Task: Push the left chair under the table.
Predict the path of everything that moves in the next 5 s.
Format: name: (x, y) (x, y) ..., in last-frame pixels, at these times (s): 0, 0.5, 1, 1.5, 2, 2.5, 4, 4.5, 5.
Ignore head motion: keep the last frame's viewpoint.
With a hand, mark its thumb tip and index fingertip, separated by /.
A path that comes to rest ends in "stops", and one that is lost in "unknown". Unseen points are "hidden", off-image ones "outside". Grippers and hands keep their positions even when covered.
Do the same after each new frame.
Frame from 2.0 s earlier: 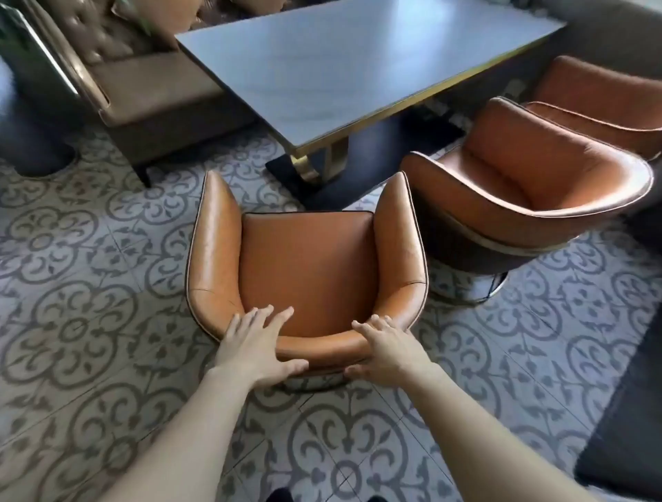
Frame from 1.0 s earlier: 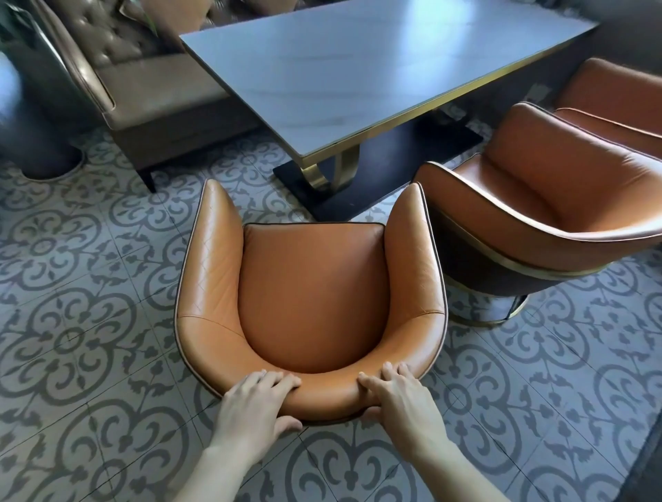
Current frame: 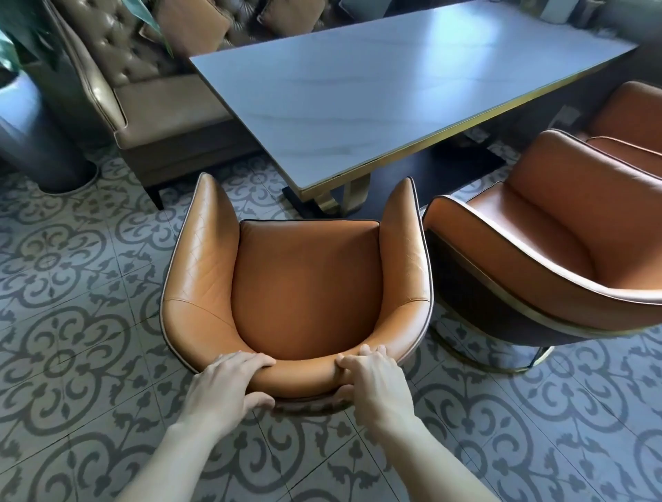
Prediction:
orange leather armchair: (302, 292) (298, 272) (470, 224) stops
orange leather armchair: (553, 248) (553, 248) (553, 248) (553, 248) (553, 248) (553, 248) (551, 248) (545, 250) (509, 224)
left hand: (280, 396)/(275, 355) (276, 354)/(272, 322) (331, 363)/(312, 310) (630, 377)/(551, 275) outside outside outside unknown
right hand: (340, 389)/(337, 365) (331, 351)/(334, 320) (351, 374)/(383, 311) outside outside outside outside outside outside/(661, 214)

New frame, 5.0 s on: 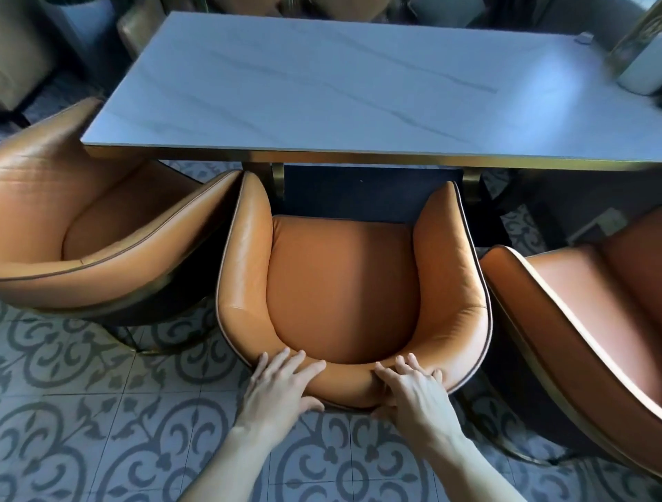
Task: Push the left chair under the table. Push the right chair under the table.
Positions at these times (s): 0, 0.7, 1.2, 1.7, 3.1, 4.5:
orange leather armchair: (349, 292) (356, 261) (350, 254) (342, 263) stops
orange leather armchair: (590, 331) (590, 331) (590, 331) (590, 331) (590, 331) outside
left hand: (325, 403)/(326, 357) (348, 331)/(345, 295) (358, 330)/(347, 293) (524, 366)/(479, 302) outside outside
right hand: (370, 408)/(375, 360) (388, 339)/(392, 296) (398, 345)/(410, 297) (604, 400)/(618, 326) outside outside

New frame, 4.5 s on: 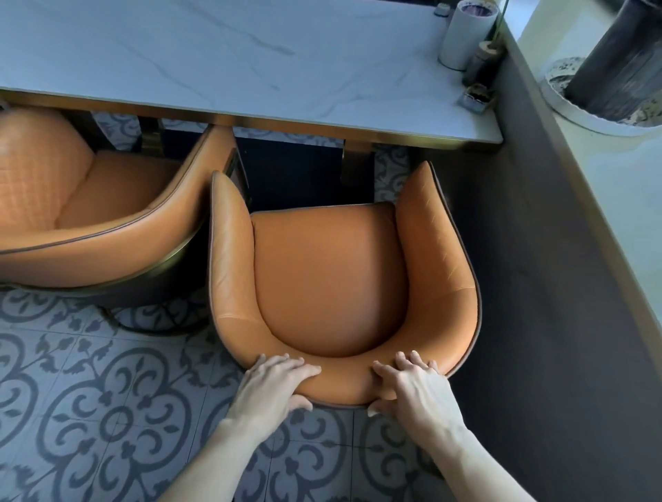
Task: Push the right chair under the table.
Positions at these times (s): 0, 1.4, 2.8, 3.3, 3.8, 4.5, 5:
orange leather armchair: (336, 285) (339, 238) (335, 242) hidden hidden (347, 228) (350, 224)
left hand: (314, 401)/(320, 358) (311, 299)/(318, 268) (343, 309)/(344, 267) unknown
right hand: (368, 416)/(379, 370) (353, 305)/(364, 273) (402, 308)/(407, 274) unknown

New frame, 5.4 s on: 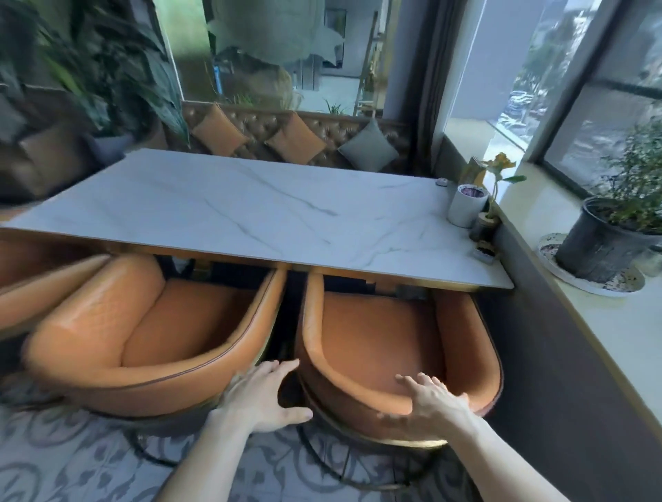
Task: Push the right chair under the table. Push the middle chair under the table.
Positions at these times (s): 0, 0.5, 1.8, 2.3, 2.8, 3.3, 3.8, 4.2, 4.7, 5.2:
orange leather armchair: (165, 336) (165, 336) (174, 340) (186, 327) (185, 326) stops
left hand: (312, 412)/(297, 355) (109, 416)/(107, 362) (44, 373)/(73, 346) (74, 354)/(98, 328) (75, 353)/(94, 328) (17, 328)/(37, 303) outside outside outside outside
right hand: (374, 417)/(395, 374) (182, 423)/(219, 369) (93, 392)/(127, 356) (123, 370)/(149, 339) (121, 367)/(147, 337) (60, 340)/(117, 314) outside outside outside outside

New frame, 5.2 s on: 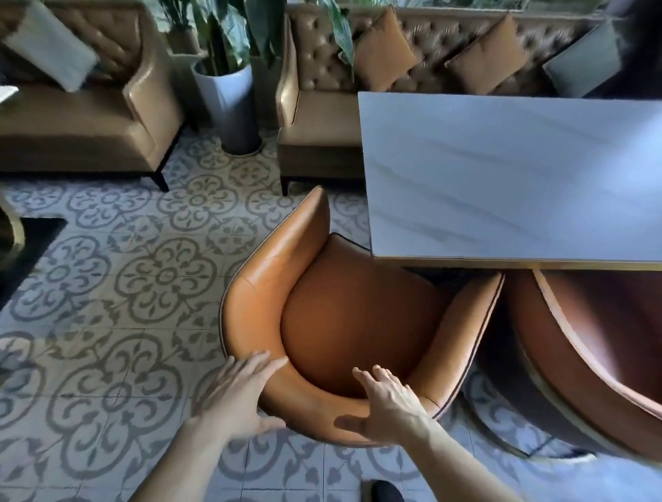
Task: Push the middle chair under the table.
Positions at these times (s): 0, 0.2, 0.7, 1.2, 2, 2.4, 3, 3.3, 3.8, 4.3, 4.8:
orange leather armchair: (352, 326) (352, 326) (342, 326) (372, 335) (390, 363) (389, 362) (390, 357) (390, 357) (390, 357) (393, 358) (397, 360)
left hand: (288, 419)/(287, 351) (268, 409)/(281, 349) (269, 402)/(282, 363) (350, 444)/(351, 398) outside/(418, 453) outside/(418, 455) outside/(417, 451) outside/(418, 457) outside/(419, 460) outside/(428, 464) outside/(432, 472)
right hand: (334, 423)/(355, 365) (293, 434)/(323, 378) (311, 439)/(311, 383) (399, 469)/(379, 415) outside/(450, 460) outside/(460, 449) (483, 494)/(464, 446) (484, 495)/(466, 447) (481, 497)/(465, 450) outside/(479, 451) outside/(483, 456)

